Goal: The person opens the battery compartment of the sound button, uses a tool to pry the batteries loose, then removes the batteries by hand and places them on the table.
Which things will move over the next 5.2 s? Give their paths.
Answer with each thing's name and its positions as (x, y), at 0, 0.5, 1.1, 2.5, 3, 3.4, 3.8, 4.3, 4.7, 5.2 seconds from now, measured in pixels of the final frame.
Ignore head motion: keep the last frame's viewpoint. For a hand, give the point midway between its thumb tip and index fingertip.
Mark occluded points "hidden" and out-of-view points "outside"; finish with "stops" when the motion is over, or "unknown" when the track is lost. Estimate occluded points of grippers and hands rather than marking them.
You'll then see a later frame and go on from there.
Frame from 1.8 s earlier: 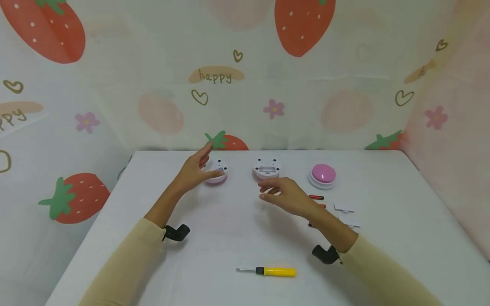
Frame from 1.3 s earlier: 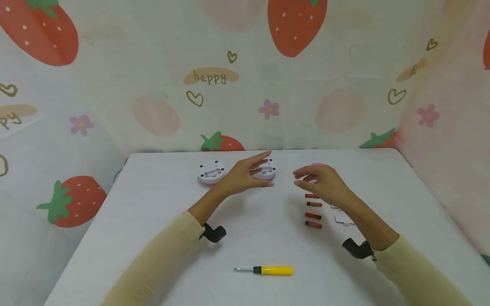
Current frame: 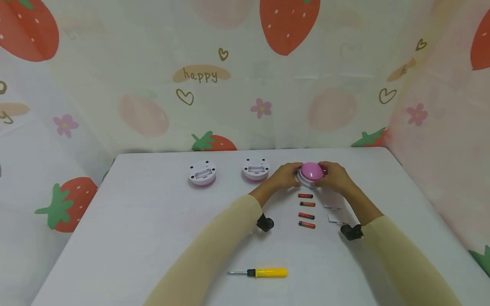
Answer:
white and pink sound button: (310, 174) (310, 175) (304, 177) (262, 209) (257, 216) (253, 215) (254, 217) (252, 219) (250, 221) (248, 220)
white battery cover: hidden hidden hidden (262, 201) (251, 219) (250, 219) (250, 221) (251, 225) stops
left hand: (295, 172) (294, 172) (287, 175) (247, 202) (245, 205) (246, 207) (248, 212) (246, 213) stops
right hand: (308, 172) (307, 171) (298, 173) (264, 202) (257, 205) (255, 203) stops

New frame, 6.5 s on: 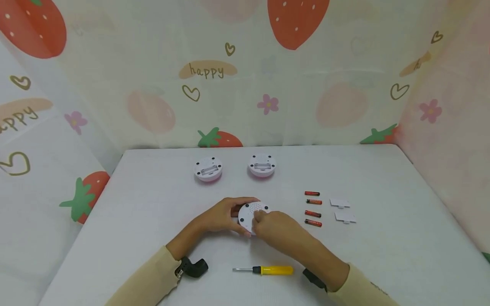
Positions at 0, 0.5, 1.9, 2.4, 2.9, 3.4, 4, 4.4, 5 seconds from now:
white battery cover: hidden hidden (253, 218) (278, 214) (313, 218) (333, 227) (343, 234) stops
right hand: (257, 224) (254, 223) (256, 214) (278, 209) (309, 216) (330, 225) (345, 231) (343, 234) (337, 232)

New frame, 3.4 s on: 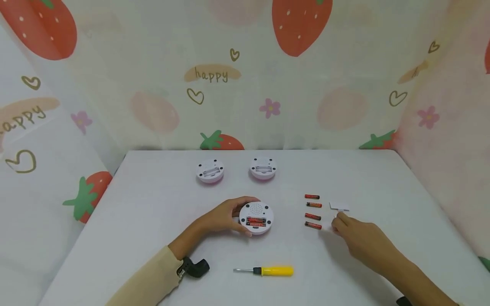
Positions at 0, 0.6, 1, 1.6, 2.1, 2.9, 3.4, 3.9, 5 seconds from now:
white battery cover: (332, 228) (342, 236) stops
yellow-handled screwdriver: (265, 271) (265, 271) (265, 271) (265, 271) (265, 271) (265, 271) (263, 269) (265, 261) (285, 209)
right hand: (330, 227) (344, 234) (342, 236) (336, 234) (302, 239) (260, 261) (260, 264) (262, 257) (279, 210)

